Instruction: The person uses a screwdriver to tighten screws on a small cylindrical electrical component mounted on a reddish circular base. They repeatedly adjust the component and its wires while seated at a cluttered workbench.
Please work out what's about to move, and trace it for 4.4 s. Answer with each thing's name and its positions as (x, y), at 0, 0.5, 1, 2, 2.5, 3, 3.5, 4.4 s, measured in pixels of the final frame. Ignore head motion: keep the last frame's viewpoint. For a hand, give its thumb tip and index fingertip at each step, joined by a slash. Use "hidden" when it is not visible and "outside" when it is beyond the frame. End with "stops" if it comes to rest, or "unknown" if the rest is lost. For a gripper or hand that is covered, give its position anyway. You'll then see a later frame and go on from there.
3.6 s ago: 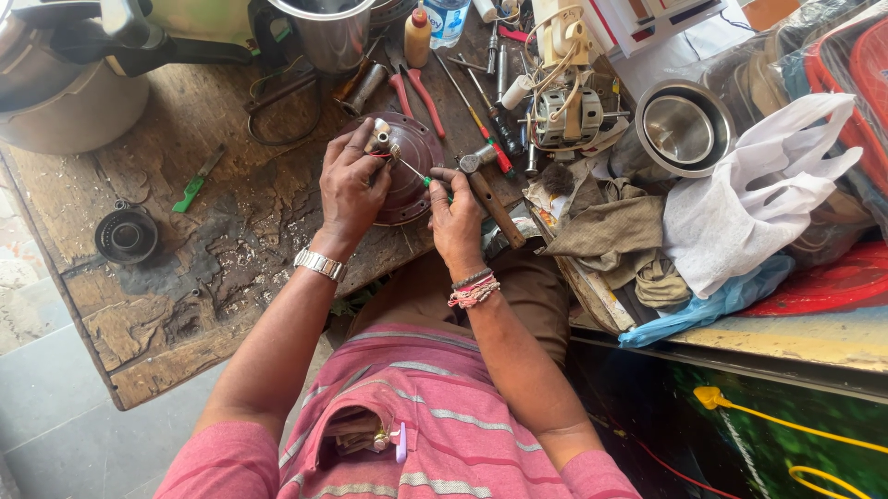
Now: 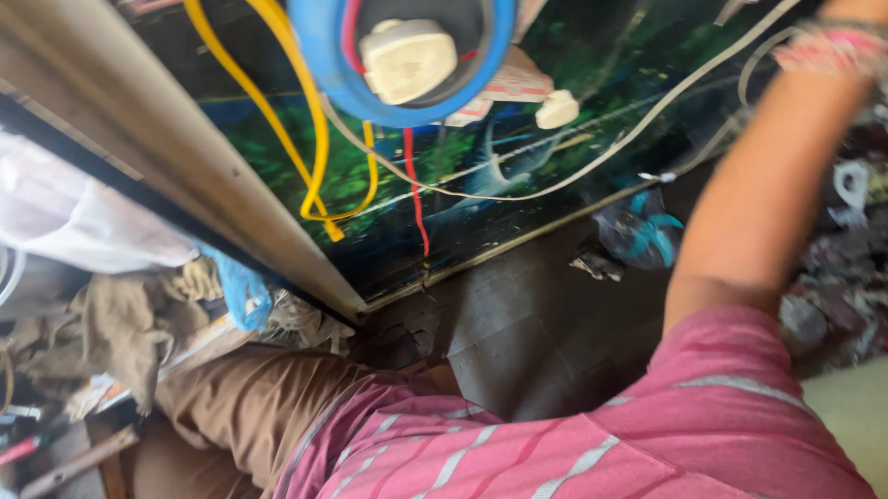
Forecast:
right hand: (649, 20)/(654, 18) (532, 89)/(534, 85) unknown

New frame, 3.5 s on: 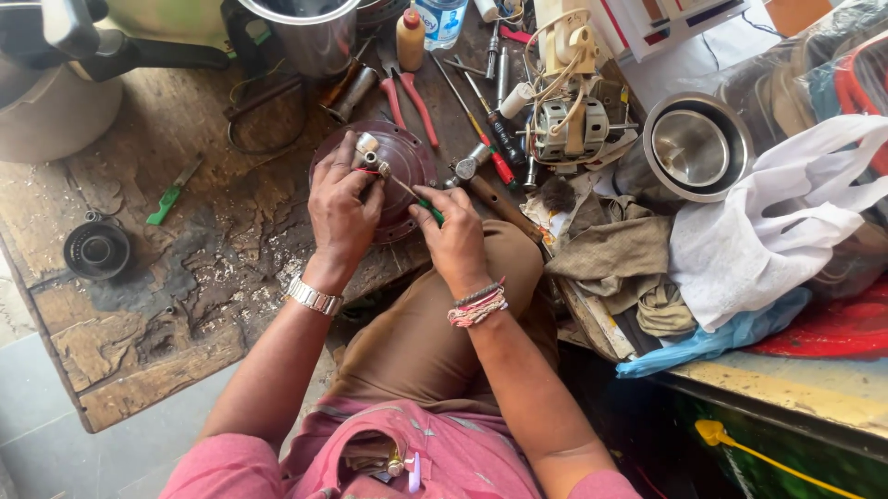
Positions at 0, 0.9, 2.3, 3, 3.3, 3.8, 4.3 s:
right hand: (415, 207)/(420, 185) (413, 201)/(416, 187) (414, 197)/(420, 194) (414, 188)/(424, 193) (409, 195)/(422, 191) (418, 205)/(422, 190) (413, 206)/(417, 188)

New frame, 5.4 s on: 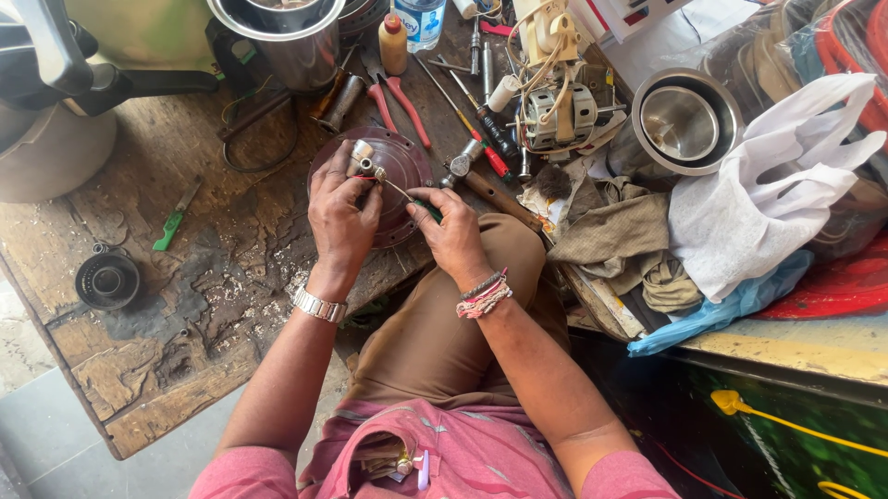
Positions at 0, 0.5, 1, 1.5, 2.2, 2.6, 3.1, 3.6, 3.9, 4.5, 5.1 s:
green-handled screwdriver: (415, 201) (414, 202) (402, 195) (400, 196) (398, 195) (408, 206) (405, 202) (400, 196) (400, 200) (412, 206) (404, 198)

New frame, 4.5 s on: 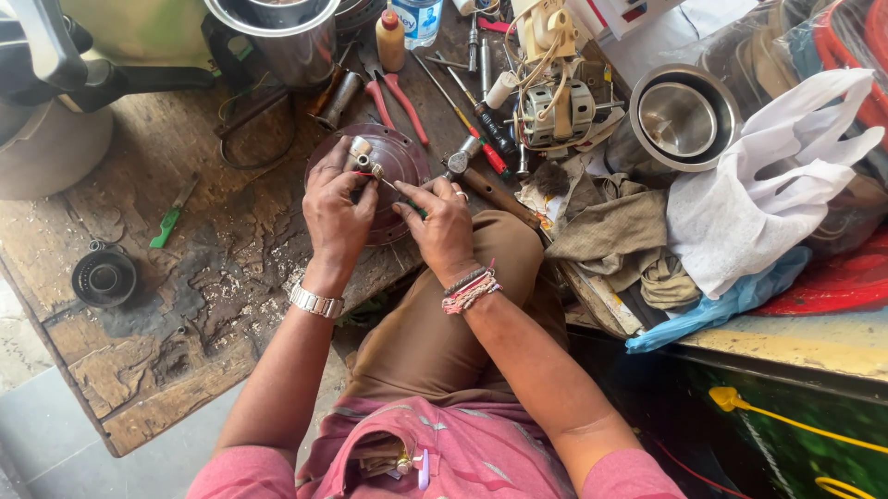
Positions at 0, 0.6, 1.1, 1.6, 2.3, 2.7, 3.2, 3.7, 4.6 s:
green-handled screwdriver: (408, 201) (400, 193) (400, 196) (406, 201) (440, 204) (434, 204) (391, 217) (380, 219) (423, 202)
left hand: (373, 184)/(367, 170) (373, 186)/(369, 165) (371, 186)/(367, 166) (371, 187)/(366, 168) (314, 208)/(301, 194) (315, 215)/(314, 201) (358, 221)/(360, 206) (358, 226)/(360, 220) (362, 204)/(360, 195)
right hand: (397, 209)/(399, 182) (397, 198)/(397, 184) (395, 198)/(397, 187) (407, 189)/(396, 188) (430, 185)/(425, 175) (405, 201)/(412, 199) (369, 219)/(368, 207) (379, 222)/(375, 209) (402, 200)/(403, 192)

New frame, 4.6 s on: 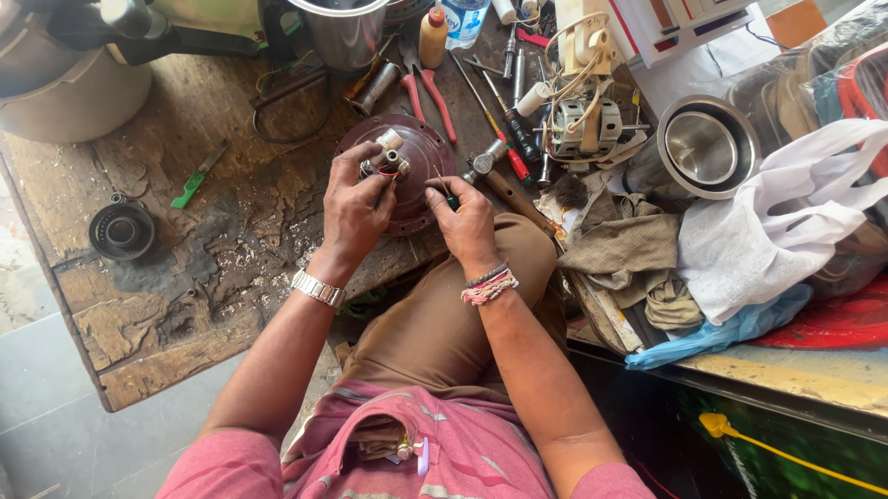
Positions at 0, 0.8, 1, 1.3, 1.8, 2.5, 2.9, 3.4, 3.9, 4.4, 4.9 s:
green-handled screwdriver: (448, 195) (448, 197) (447, 197) (447, 197) (447, 198) (420, 196) (431, 203) (447, 191) (453, 193) (441, 198) (447, 193)
left hand: (391, 189)/(390, 180) (397, 177)/(396, 168) (396, 176)/(397, 165) (398, 176)/(399, 167) (396, 180)/(396, 169) (391, 208)/(400, 198) (393, 206)/(400, 196) (392, 193)/(390, 187) (395, 186)/(391, 180) (397, 185)/(396, 177) (396, 183)/(397, 168)
right hand: (429, 190)/(431, 183) (427, 191)/(427, 185) (427, 192)/(427, 186) (427, 192)/(426, 187) (424, 194)/(427, 187) (411, 197)/(413, 195) (413, 200)/(417, 188) (424, 189)/(422, 190) (433, 194)/(431, 177) (433, 200)/(438, 182) (441, 197)/(451, 181)

